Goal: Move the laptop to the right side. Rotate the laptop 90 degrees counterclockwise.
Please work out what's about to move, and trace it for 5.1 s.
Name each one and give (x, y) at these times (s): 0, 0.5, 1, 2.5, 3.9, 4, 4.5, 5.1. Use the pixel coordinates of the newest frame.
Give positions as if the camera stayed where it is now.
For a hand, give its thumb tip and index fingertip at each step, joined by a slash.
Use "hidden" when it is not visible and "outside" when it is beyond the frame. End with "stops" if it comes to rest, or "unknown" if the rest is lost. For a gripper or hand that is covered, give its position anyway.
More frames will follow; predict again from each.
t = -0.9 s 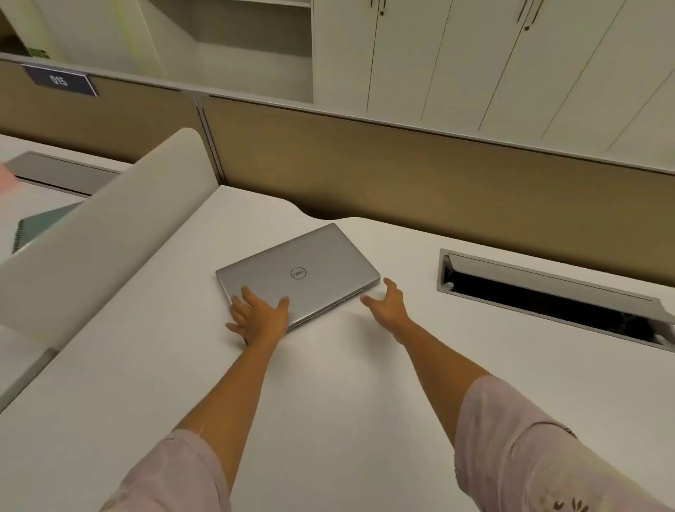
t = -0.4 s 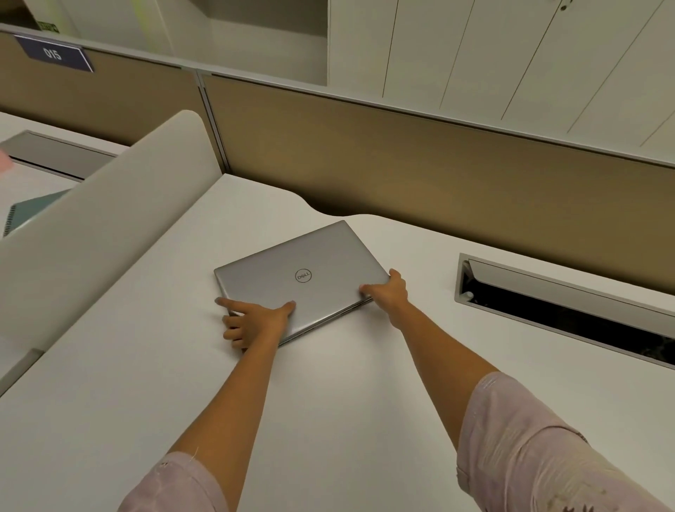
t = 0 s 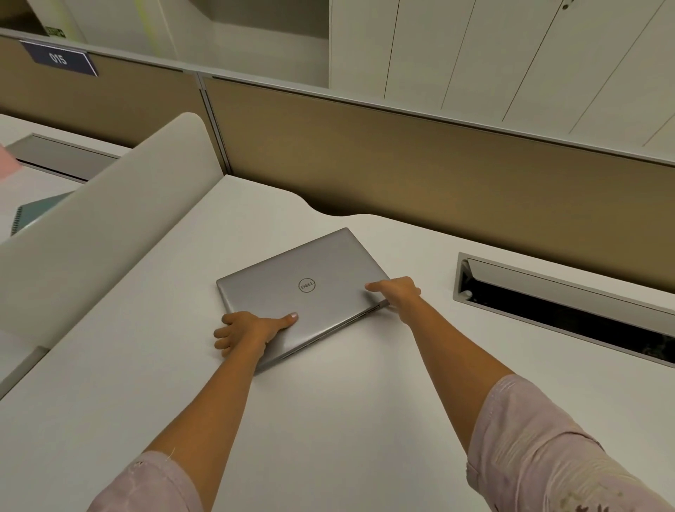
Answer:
silver Dell laptop: (307, 287) (334, 333) (422, 410) (464, 455) outside outside outside outside
left hand: (297, 316)/(235, 327) (322, 365)/(248, 369) (397, 442)/(315, 415) (429, 463)/(372, 383) outside/(358, 476) outside/(366, 494) (443, 491)/(400, 466) (486, 441)/(470, 388)
right hand: (364, 285)/(392, 286) (389, 341)/(416, 334) (486, 440)/(521, 430) (536, 505)/(585, 496) outside/(557, 464) outside/(563, 470) outside outside

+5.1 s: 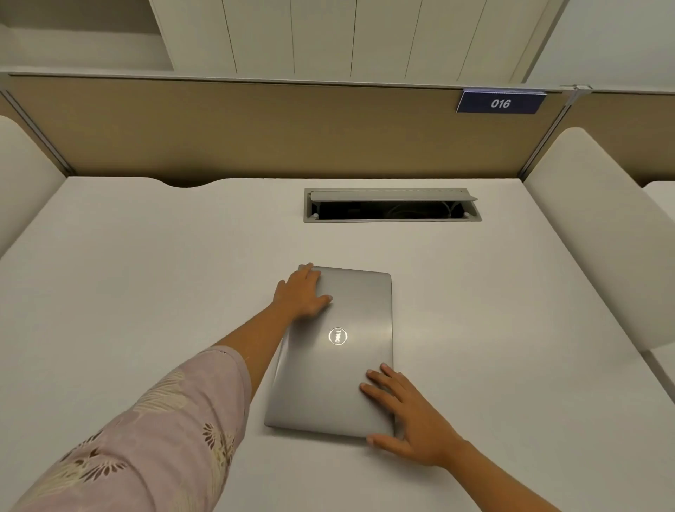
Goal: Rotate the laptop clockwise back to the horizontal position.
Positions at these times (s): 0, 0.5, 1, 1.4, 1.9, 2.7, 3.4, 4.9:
silver Dell laptop: (337, 339) (340, 338) (351, 320) (351, 319) (349, 323) (330, 308) (333, 305) (334, 301)
left hand: (330, 296)/(317, 270) (337, 289)/(318, 264) (317, 286)/(289, 272) (320, 288)/(296, 270) (317, 300)/(291, 278) (289, 318)/(245, 309) (292, 319)/(252, 308) (327, 348)/(326, 313)
right hand: (368, 435)/(363, 380) (378, 434)/(366, 382) (431, 366)/(420, 340) (426, 374)/(442, 351) (405, 369)/(409, 362) (391, 295)/(394, 297) (386, 287)/(390, 289) (357, 349)/(347, 320)

